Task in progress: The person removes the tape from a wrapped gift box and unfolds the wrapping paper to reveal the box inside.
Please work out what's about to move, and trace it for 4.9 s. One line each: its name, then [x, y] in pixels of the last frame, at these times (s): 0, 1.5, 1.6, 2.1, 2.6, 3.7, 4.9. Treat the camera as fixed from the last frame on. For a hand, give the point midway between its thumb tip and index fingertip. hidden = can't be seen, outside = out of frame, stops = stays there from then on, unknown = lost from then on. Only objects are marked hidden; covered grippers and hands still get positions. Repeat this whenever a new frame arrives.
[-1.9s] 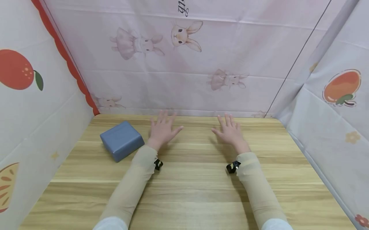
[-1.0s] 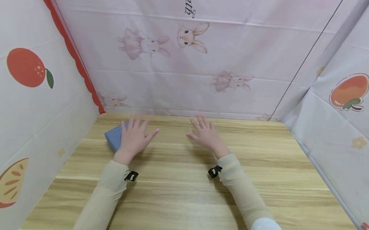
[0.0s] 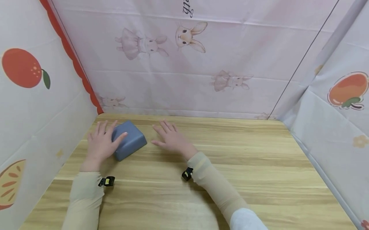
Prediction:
blue gift box: [129, 140] [128, 140] [128, 139] [136, 140] [145, 139] [170, 139] [194, 144]
gray-blue wrapping paper: [129, 140] [128, 140] [128, 139] [136, 140] [145, 139] [170, 139] [194, 144]
left hand: [119, 127] [117, 134] [118, 133] [126, 133] [136, 132] [161, 131] unknown

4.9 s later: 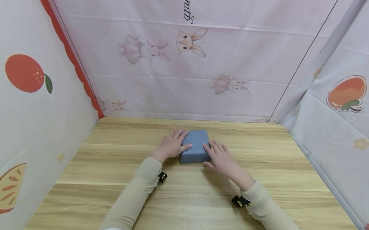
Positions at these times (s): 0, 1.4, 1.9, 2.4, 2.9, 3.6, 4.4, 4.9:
blue gift box: [195, 146] [203, 149] [203, 149] [203, 149] [203, 149] [206, 148] [206, 140] [202, 139]
gray-blue wrapping paper: [195, 146] [203, 149] [203, 149] [203, 149] [203, 149] [206, 148] [206, 140] [202, 139]
right hand: [202, 154] [212, 146] [216, 144] [213, 149] [211, 149] [215, 143] [221, 138] [214, 141]

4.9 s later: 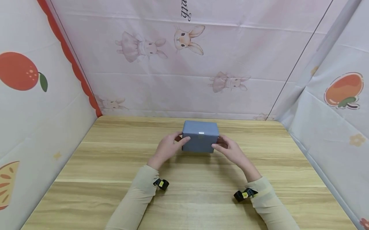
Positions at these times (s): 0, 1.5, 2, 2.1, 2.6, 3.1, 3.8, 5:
blue gift box: [200, 137] [205, 137] [203, 138] [203, 139] [201, 146] stops
gray-blue wrapping paper: [200, 137] [205, 137] [203, 138] [203, 139] [201, 146] stops
left hand: [184, 135] [188, 141] [188, 142] [188, 143] [188, 148] [186, 148] [184, 145] [186, 145]
right hand: [212, 139] [216, 134] [209, 142] [208, 143] [207, 147] [209, 148] [211, 137] [197, 134]

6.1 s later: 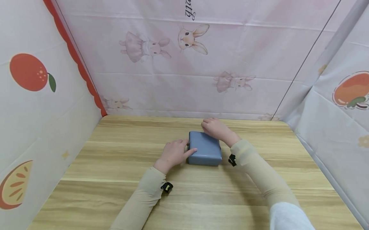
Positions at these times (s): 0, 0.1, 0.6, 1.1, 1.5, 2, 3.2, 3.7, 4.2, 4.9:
right hand: [201, 128] [200, 128] [201, 127] [207, 131] [214, 137] [216, 143] [217, 145] [220, 144] [223, 145] [216, 141]

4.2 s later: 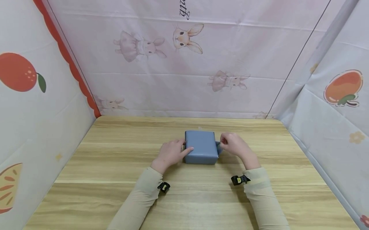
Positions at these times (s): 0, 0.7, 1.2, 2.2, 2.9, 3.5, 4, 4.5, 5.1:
gray-blue wrapping paper: [201, 147] [201, 147] [201, 147] [201, 147] [200, 147] [201, 147] [201, 147] [201, 150] [202, 163]
left hand: [186, 146] [185, 146] [184, 144] [176, 143] [166, 146] [180, 135] [188, 131] [188, 136] [186, 160]
right hand: [219, 143] [212, 140] [211, 142] [211, 142] [211, 141] [210, 137] [206, 133] [208, 136] [221, 163]

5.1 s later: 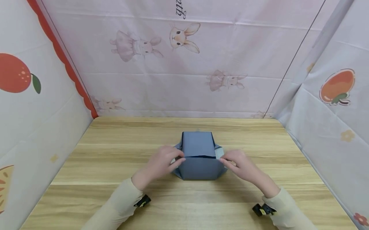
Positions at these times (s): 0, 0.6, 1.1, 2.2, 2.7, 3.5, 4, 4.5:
gray-blue wrapping paper: [199, 163] [200, 178] [199, 172] [201, 178] [202, 178] [201, 173] stops
left hand: [182, 159] [185, 198] [192, 195] [176, 180] [180, 169] [179, 124] [179, 118] [178, 129]
right hand: [217, 162] [216, 192] [199, 192] [217, 179] [213, 164] [209, 123] [208, 120] [207, 129]

